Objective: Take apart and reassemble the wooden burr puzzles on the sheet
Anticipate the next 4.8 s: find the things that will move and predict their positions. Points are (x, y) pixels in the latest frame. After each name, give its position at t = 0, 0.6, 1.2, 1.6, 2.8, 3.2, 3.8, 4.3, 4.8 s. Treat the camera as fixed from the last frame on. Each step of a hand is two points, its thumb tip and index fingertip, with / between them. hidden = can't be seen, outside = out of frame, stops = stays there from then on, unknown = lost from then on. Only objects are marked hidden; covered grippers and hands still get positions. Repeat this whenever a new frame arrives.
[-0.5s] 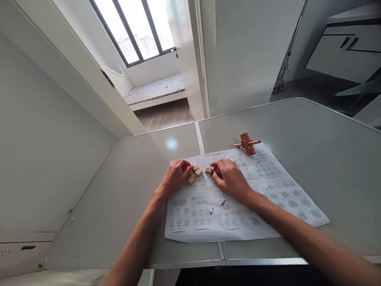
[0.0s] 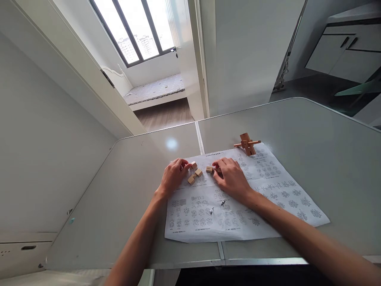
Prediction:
light wooden notched puzzle piece: (192, 166) (192, 168) (184, 159) (187, 160) (198, 164) (196, 167) (196, 168) stops
light wooden notched puzzle piece: (210, 169) (208, 169) (210, 165) (213, 162) (212, 153) (203, 159) (198, 170) stops
left hand: (190, 164)/(189, 167) (194, 168)/(189, 167) (187, 157)/(185, 160) (190, 158)/(189, 161) (197, 169)/(200, 159) (201, 172)/(201, 163) (201, 179)/(197, 165) (201, 181)/(196, 167) (191, 171)/(196, 170)
right hand: (215, 170)/(212, 168) (213, 170)/(210, 169) (211, 165)/(208, 168) (211, 168)/(208, 166) (214, 156)/(208, 161) (210, 161)/(204, 167) (201, 173)/(202, 173) (203, 173)/(198, 168) (204, 173)/(199, 169)

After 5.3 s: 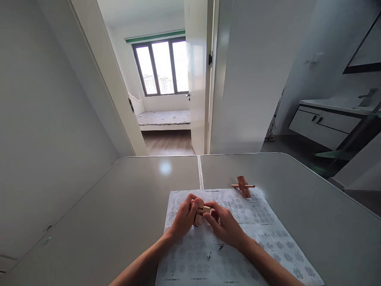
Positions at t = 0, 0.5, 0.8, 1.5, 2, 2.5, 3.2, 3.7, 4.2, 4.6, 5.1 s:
light wooden notched puzzle piece: (199, 211) (202, 218) (202, 220) (203, 220) (208, 211) (193, 192) (194, 191) (200, 196) (203, 201) (205, 203) (208, 207)
light wooden notched puzzle piece: (205, 210) (204, 213) (204, 214) (206, 215) (206, 205) (194, 188) (194, 188) (199, 192) (203, 196) (204, 199) (207, 202)
light wooden notched puzzle piece: (196, 222) (196, 222) (196, 222) (196, 222) (196, 222) (196, 222) (205, 212) (210, 202) stops
left hand: (199, 198)/(200, 207) (203, 203)/(202, 210) (204, 204)/(201, 212) (204, 202)/(203, 210) (214, 222)/(210, 202) (198, 195)/(195, 188) (200, 197)/(194, 186) (206, 206)/(200, 187) (209, 212)/(203, 190) (211, 215)/(205, 193) (213, 220)/(209, 196)
right hand: (204, 215)/(202, 210) (207, 209)/(203, 209) (207, 211)/(206, 212) (208, 207)/(209, 212) (212, 199)/(209, 207) (207, 207)/(208, 206) (203, 224)/(202, 203) (211, 203)/(205, 199) (214, 199)/(205, 200) (213, 199)/(205, 202) (212, 205)/(205, 203)

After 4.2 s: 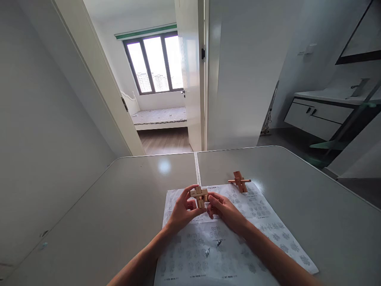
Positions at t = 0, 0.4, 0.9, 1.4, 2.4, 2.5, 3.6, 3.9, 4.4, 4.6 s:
light wooden notched puzzle piece: (199, 199) (202, 201) (204, 205) (206, 207) (202, 202) (201, 203) (206, 195) (221, 185) (227, 185) (227, 185)
light wooden notched puzzle piece: (199, 194) (201, 196) (203, 200) (204, 201) (200, 197) (200, 198) (206, 193) (221, 184) (227, 184) (227, 184)
light wooden notched puzzle piece: (206, 199) (207, 199) (208, 200) (210, 203) (206, 198) (206, 199) (209, 196) (222, 185) (228, 185) (228, 185)
left hand: (206, 209)/(199, 187) (207, 212)/(202, 191) (209, 217)/(205, 193) (212, 220)/(208, 196) (206, 214)/(205, 193) (206, 215)/(205, 194) (205, 205)/(201, 186) (202, 199)/(200, 189) (201, 197)/(201, 195) (201, 198)/(201, 197)
right hand: (209, 196)/(202, 198) (209, 197)/(201, 200) (208, 202)/(201, 201) (207, 205)/(202, 199) (206, 201)/(207, 207) (206, 201)/(209, 210) (212, 192)/(214, 208) (220, 186)/(217, 192) (225, 183)/(223, 189) (225, 183)/(224, 189)

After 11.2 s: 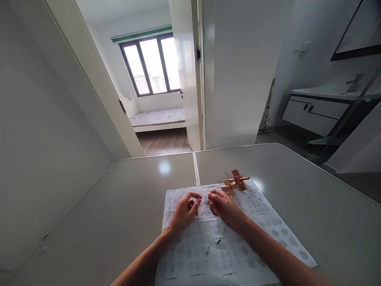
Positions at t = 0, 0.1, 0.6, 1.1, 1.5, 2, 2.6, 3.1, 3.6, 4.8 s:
right hand: (208, 194)/(209, 198) (208, 194)/(210, 199) (208, 194)/(210, 199) (208, 194)/(210, 199) (208, 194)/(210, 199) (208, 194)/(210, 199) (214, 188)/(217, 199) (237, 174)/(239, 189) (248, 171)/(243, 176) (251, 174)/(251, 174)

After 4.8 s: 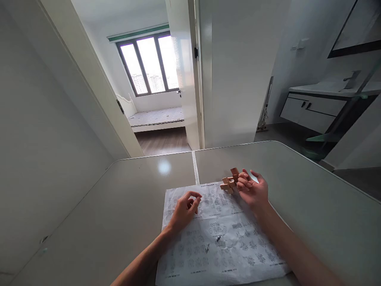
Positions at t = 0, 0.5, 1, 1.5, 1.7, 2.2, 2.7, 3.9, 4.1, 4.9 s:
dark brown wooden cross burr puzzle: (237, 177) (237, 177) (239, 175) (236, 173) (225, 181) (212, 193) (210, 198) (203, 196) (204, 196) (202, 203)
left hand: (201, 199)/(201, 200) (201, 198)/(201, 199) (201, 198)/(201, 200) (201, 199)/(201, 200) (201, 199)/(201, 201) (201, 198)/(202, 201) (203, 201)/(210, 197) (208, 209)/(199, 206) (208, 211)/(200, 201) (207, 216)/(198, 189)
right hand: (249, 172)/(249, 172) (244, 175)/(248, 174) (247, 172)/(249, 172) (246, 170)/(246, 175) (234, 176)/(234, 184) (220, 188)/(220, 197) (218, 192)/(219, 201) (211, 189)/(209, 192) (212, 189)/(210, 193) (210, 195)/(209, 198)

